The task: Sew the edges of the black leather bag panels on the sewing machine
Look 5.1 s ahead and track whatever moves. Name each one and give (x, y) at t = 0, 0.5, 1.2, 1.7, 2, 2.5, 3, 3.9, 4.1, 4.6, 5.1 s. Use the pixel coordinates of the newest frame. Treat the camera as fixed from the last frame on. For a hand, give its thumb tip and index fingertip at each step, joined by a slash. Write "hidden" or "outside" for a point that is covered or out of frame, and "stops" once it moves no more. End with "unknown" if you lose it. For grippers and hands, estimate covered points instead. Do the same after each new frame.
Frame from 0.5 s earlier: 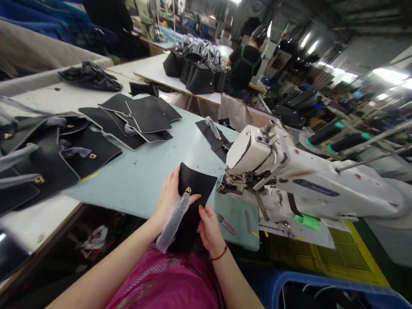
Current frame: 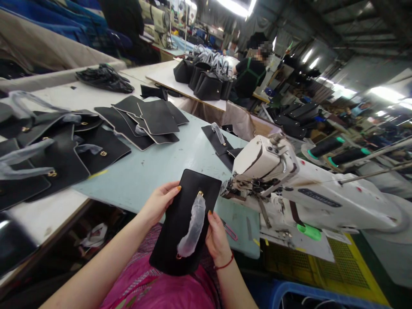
black leather panel with wrapped handle: (185, 223) (181, 219) (195, 180) (230, 159) (230, 159) hidden hidden hidden hidden hidden hidden
black leather panel with wrapped handle: (45, 163) (45, 163) (45, 163) (56, 162) (124, 178) (162, 212) (179, 211) (205, 174) (209, 173) stops
left hand: (183, 188)/(184, 183) (169, 192)/(171, 192) (106, 174)/(89, 162) (52, 145)/(47, 153) (108, 172)/(110, 176) unknown
right hand: (207, 213)/(205, 208) (199, 214)/(195, 210) (203, 182)/(205, 188) (188, 209)/(187, 206) (196, 207)/(195, 203) (225, 206)/(219, 201) (224, 209)/(217, 208) (225, 201)/(215, 209) (228, 195)/(217, 201) stops

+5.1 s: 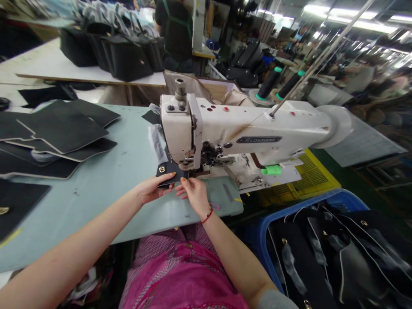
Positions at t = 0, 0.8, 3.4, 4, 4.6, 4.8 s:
black leather panel with wrapped handle: hidden hidden (146, 122) (178, 63) hidden hidden
black leather panel with wrapped handle: (167, 165) (163, 161) (149, 191) (149, 191) (146, 189) (145, 193)
pink thread snips: (215, 207) (215, 207) (177, 176) (211, 196) (220, 193) (220, 193)
left hand: (175, 176)/(175, 177) (174, 171)/(174, 170) (159, 133)/(160, 138) (167, 118)/(166, 116) (165, 197)/(165, 180) (169, 195)/(170, 185)
right hand: (182, 177)/(180, 186) (181, 172)/(173, 182) (178, 180)/(181, 182) (210, 199)/(208, 195) (186, 184)/(186, 194) (187, 186)/(190, 198)

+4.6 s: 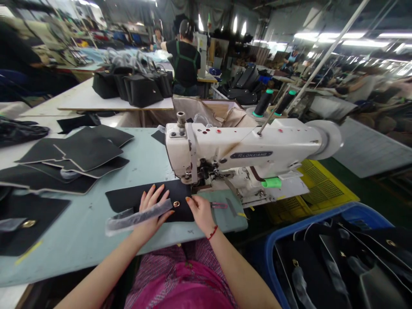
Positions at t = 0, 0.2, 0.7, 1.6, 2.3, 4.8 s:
black leather panel with wrapped handle: (151, 203) (150, 207) (153, 206) (154, 204) (153, 202) (156, 196)
left hand: (169, 211)/(169, 194) (172, 209)/(173, 200) (172, 205)/(173, 197) (170, 194)/(171, 190) (171, 197)/(172, 187) (186, 192)/(183, 201)
right hand: (188, 198)/(188, 208) (189, 200)/(191, 212) (188, 195)/(193, 206) (188, 203)/(189, 210) (189, 205)/(188, 215) (187, 187)/(188, 201)

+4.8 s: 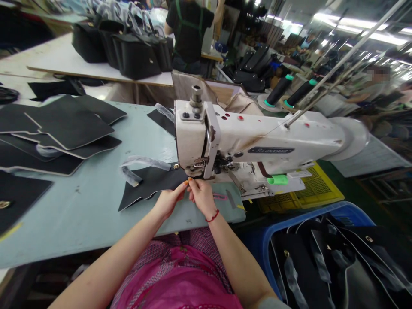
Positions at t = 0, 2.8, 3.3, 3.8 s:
black leather panel with wrapped handle: (154, 184) (170, 223) (189, 211) (186, 223)
right hand: (190, 178)/(189, 191) (185, 183)/(189, 197) (191, 196)/(197, 204) (189, 221)/(188, 219)

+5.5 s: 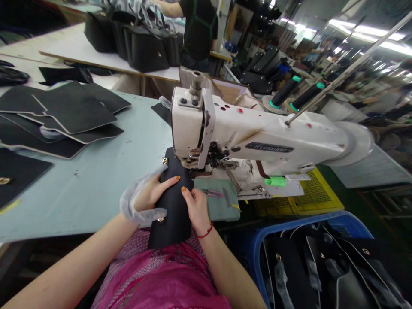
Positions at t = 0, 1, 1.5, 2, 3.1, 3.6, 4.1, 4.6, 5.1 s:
black leather panel with wrapped handle: (173, 199) (170, 181) (162, 181) (161, 179) (157, 176) (158, 175) (160, 174) (172, 184) (171, 181)
left hand: (176, 184)/(178, 173) (175, 178)/(181, 163) (180, 161)/(184, 154) (181, 164)/(184, 161) unknown
right hand: (184, 188)/(186, 201) (188, 172)/(188, 184) (188, 170)/(183, 180) (187, 169)/(183, 178) (187, 168)/(179, 177) (202, 186)/(194, 196) (193, 195)/(187, 201) (189, 181)/(184, 192) (183, 185)/(184, 197)

